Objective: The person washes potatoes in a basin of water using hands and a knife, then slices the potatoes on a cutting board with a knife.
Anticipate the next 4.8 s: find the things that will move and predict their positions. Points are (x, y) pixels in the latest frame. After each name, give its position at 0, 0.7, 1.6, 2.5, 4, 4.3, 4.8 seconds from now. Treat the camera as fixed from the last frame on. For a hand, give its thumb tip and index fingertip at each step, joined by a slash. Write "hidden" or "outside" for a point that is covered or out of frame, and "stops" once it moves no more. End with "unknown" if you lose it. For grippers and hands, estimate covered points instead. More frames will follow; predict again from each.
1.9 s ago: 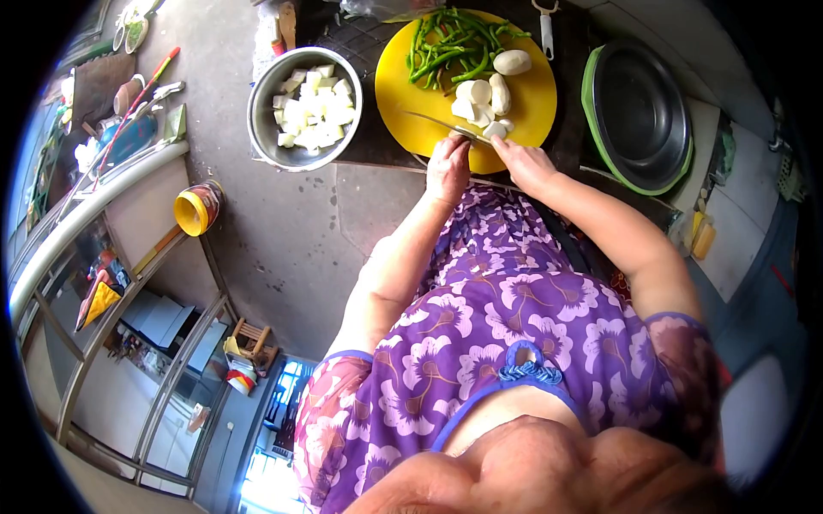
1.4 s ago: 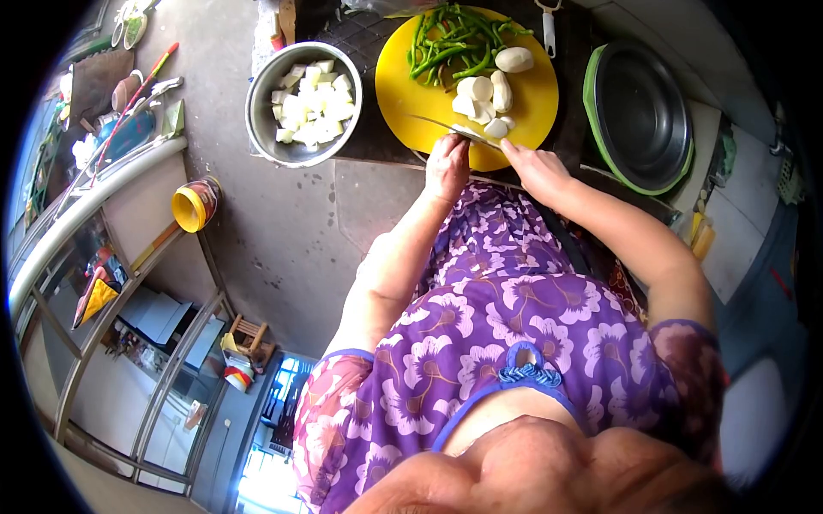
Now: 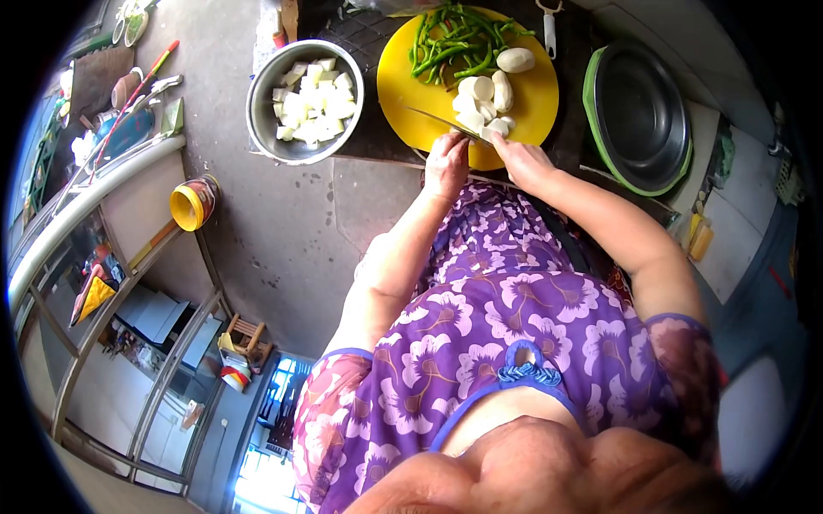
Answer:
cleaver with wooden handle: (460, 128) (462, 129) (462, 123) (451, 120) (478, 169) (428, 150) (477, 125)
long peeled potato: (502, 90) (502, 90) (502, 90) (502, 90) hidden (500, 88) (443, 133)
left hand: (466, 145)/(468, 138) (463, 144)/(465, 137) (463, 144)/(466, 138) (469, 143)/(468, 135) (497, 103)/(484, 81) (506, 108)/(484, 82) (451, 150)/(436, 131)
right hand: (515, 160)/(498, 135) (520, 159)/(504, 137) (504, 150)/(496, 127) (489, 142)/(480, 120) (500, 174)/(492, 169) (500, 160)/(496, 157) (514, 151)/(511, 143)

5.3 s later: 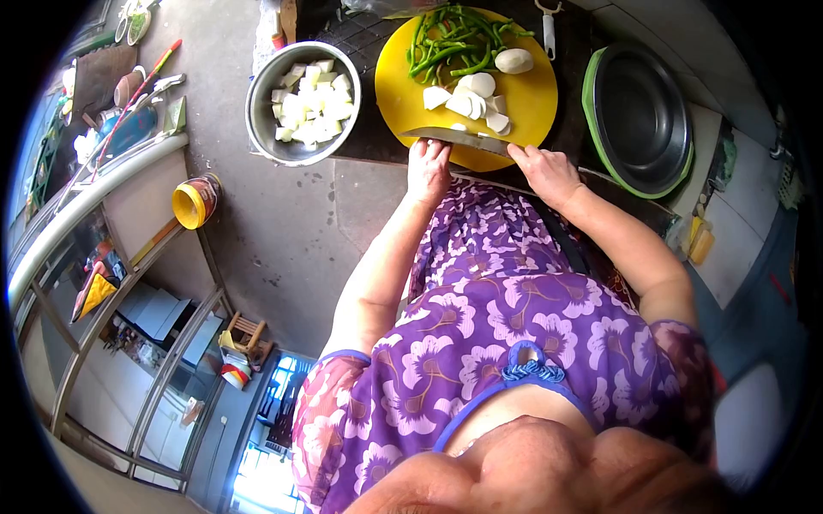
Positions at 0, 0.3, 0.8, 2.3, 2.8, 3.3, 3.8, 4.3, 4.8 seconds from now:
cleaver with wooden handle: (471, 140) (450, 122) (452, 124) (462, 126) (459, 127) (484, 132) (484, 134) (476, 123) (461, 125)
long peeled potato: (440, 141) (451, 131) (454, 133) (466, 134) stops
left hand: (442, 158)/(452, 141) (451, 156)/(459, 137) (450, 153)/(461, 136) (455, 152)/(463, 136) (453, 152)/(458, 137) (465, 144)/(471, 134) (465, 145)/(471, 136) (461, 141)/(466, 133) (460, 141)/(465, 135)
right hand: (527, 162)/(514, 147) (503, 140)/(494, 134) (506, 146)/(495, 134) (507, 144)/(508, 143) (501, 146)/(505, 145) (530, 152)/(528, 152) (527, 155)/(530, 156) (523, 147)/(513, 135) (507, 148)/(493, 126)

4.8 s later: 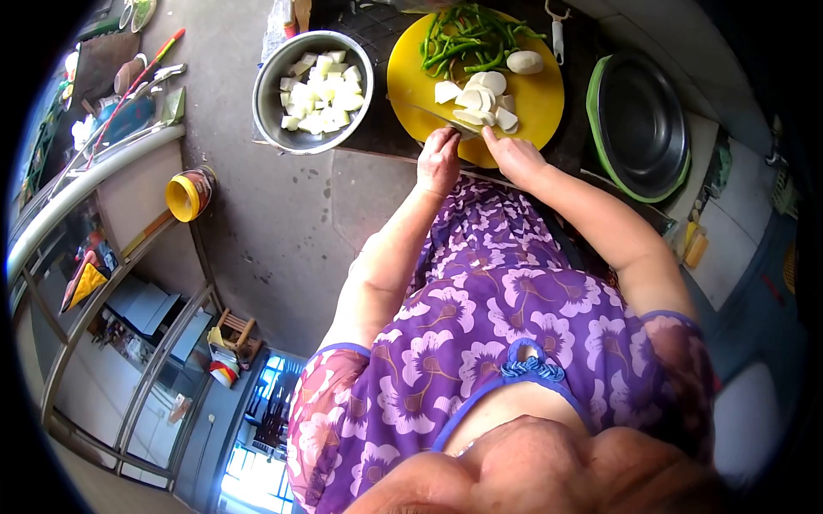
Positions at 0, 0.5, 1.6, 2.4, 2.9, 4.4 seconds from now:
cleaver with wooden handle: (457, 125) (476, 119) (472, 126) (461, 125) (467, 128) (471, 126)
left hand: (455, 141)/(459, 135) (462, 137)/(463, 117) (458, 143)/(466, 136) stops
right hand: (501, 149)/(488, 127) (516, 147)/(511, 128) (523, 165)/(507, 137) (511, 157)/(497, 133) (513, 160)/(501, 138) (505, 154)/(506, 144)

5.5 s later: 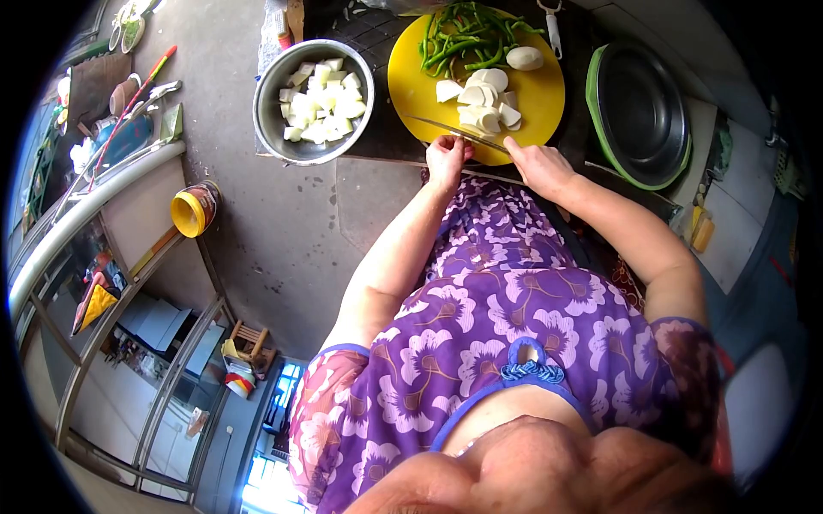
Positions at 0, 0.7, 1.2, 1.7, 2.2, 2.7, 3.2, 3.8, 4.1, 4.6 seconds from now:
cleaver with wooden handle: (471, 136) (459, 124) (478, 114) (493, 107) stops
large steel basin: (643, 112) (643, 112) (643, 112) (646, 116) (672, 124) (669, 132) (651, 122) stops
bunch of green chili peppers: (468, 40) (468, 40) (468, 40) (468, 40) (468, 40) (468, 40) (481, 46) (494, 40) (488, 48) (474, 44)
left hand: (460, 135)/(463, 139) (460, 132)/(462, 136) (442, 125)/(452, 135) (421, 130)/(435, 142) (442, 116)/(459, 122) (505, 14)/outside (502, 23)/(483, 1) (497, 74)/(481, 17) (484, 73)/(472, 18) (467, 48)/(469, 20)
right hand: (526, 164)/(513, 142) (495, 145)/(491, 131) (506, 130)/(495, 120) (590, 124)/(601, 126) (699, 164)/(695, 165) (728, 188)/(725, 175) (640, 181)/(641, 171) (518, 39)/outside (511, 65)/(486, 16) (487, 56)/(477, 24)

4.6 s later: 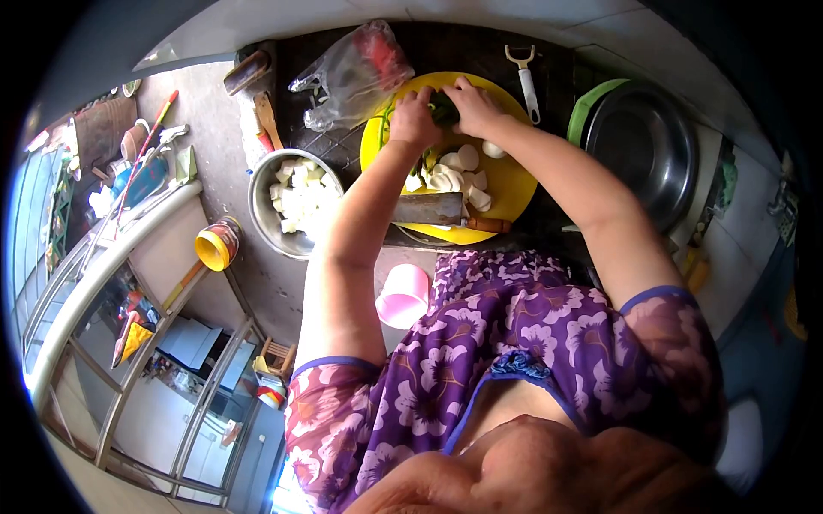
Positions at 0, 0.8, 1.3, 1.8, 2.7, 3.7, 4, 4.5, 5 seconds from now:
oval peeled potato: (494, 148) (494, 148) (494, 148) (494, 148) (494, 148) (494, 148) (593, 153) (695, 174) (609, 134)
bunch of green chili peppers: (444, 109) (504, 98) (605, 125) (635, 145) stops
few curled green chili peppers: hidden (424, 141) (424, 141) (400, 128) (706, 207) hidden hidden hidden hidden
thin red chili pepper: hidden hidden (485, 74) (469, 70) hidden hidden hidden hidden hidden
left hand: (433, 122)/(432, 89) (505, 110)/(525, 77) (572, 131)/(568, 119) (411, 145)/(373, 111) (641, 190)/(644, 158) (552, 43)/(544, 39) (470, 14)/(430, 21) (694, 154)/(700, 161) (619, 149)/(601, 120)
right hand: (455, 126)/(442, 89) (518, 123)/(527, 78) (628, 144)/(634, 126) (483, 76)/(479, 68) (770, 245)/(784, 260) (684, 164)/(679, 159) (673, 171)/(667, 168) (710, 178)/(710, 173) (770, 208)/(768, 204)

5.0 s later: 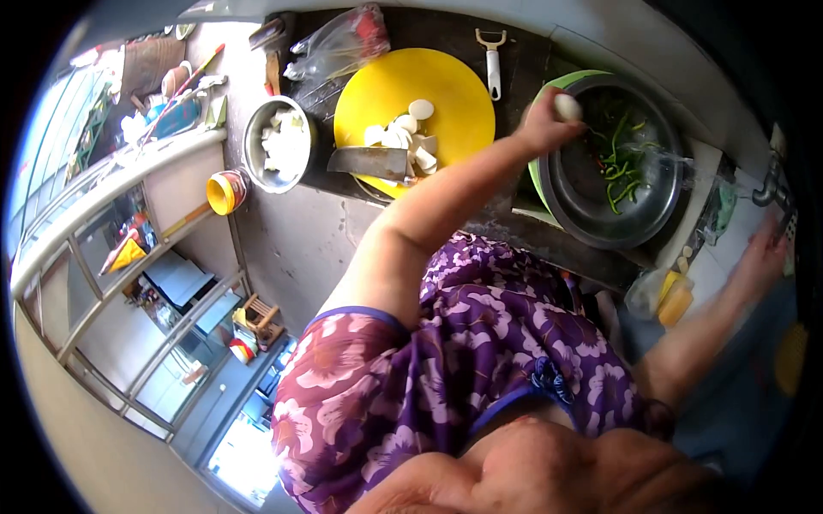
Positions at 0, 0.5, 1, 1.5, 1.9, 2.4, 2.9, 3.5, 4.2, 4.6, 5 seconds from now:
cleaver with wooden handle: (388, 163) (388, 163) (388, 163) (388, 163) (385, 163) (386, 184) (402, 141) (392, 160) (387, 153) (395, 161) (387, 148)
oval peeled potato: (566, 108) (357, 130) hidden hidden hidden hidden (393, 159) (399, 163) (402, 162) stops
pile of potato slices: (404, 139) (404, 139) (404, 139) (404, 139) (404, 139) (404, 139) (401, 121) (391, 129) stops
round potato slice: (420, 109) (404, 123) (379, 98) (362, 104) stops
left hand: (579, 128)/(564, 98) (368, 131)/(361, 123) (354, 154)/(352, 152) (356, 157)/(356, 156) (339, 169)/(339, 170) (339, 197)/(337, 195) (398, 172)/(384, 153) (402, 174)/(388, 161) (409, 172)/(392, 157) stops
right hand: (765, 213)/(764, 212) (415, 115)/(403, 109) (390, 92)/(385, 88) (520, 97)/(530, 90) (412, 189)/(400, 168) (415, 188)/(415, 181) (433, 154)/(432, 144) (435, 180)/(433, 173) (431, 171)/(421, 161) (451, 182)/(439, 171) (430, 167)/(420, 155)

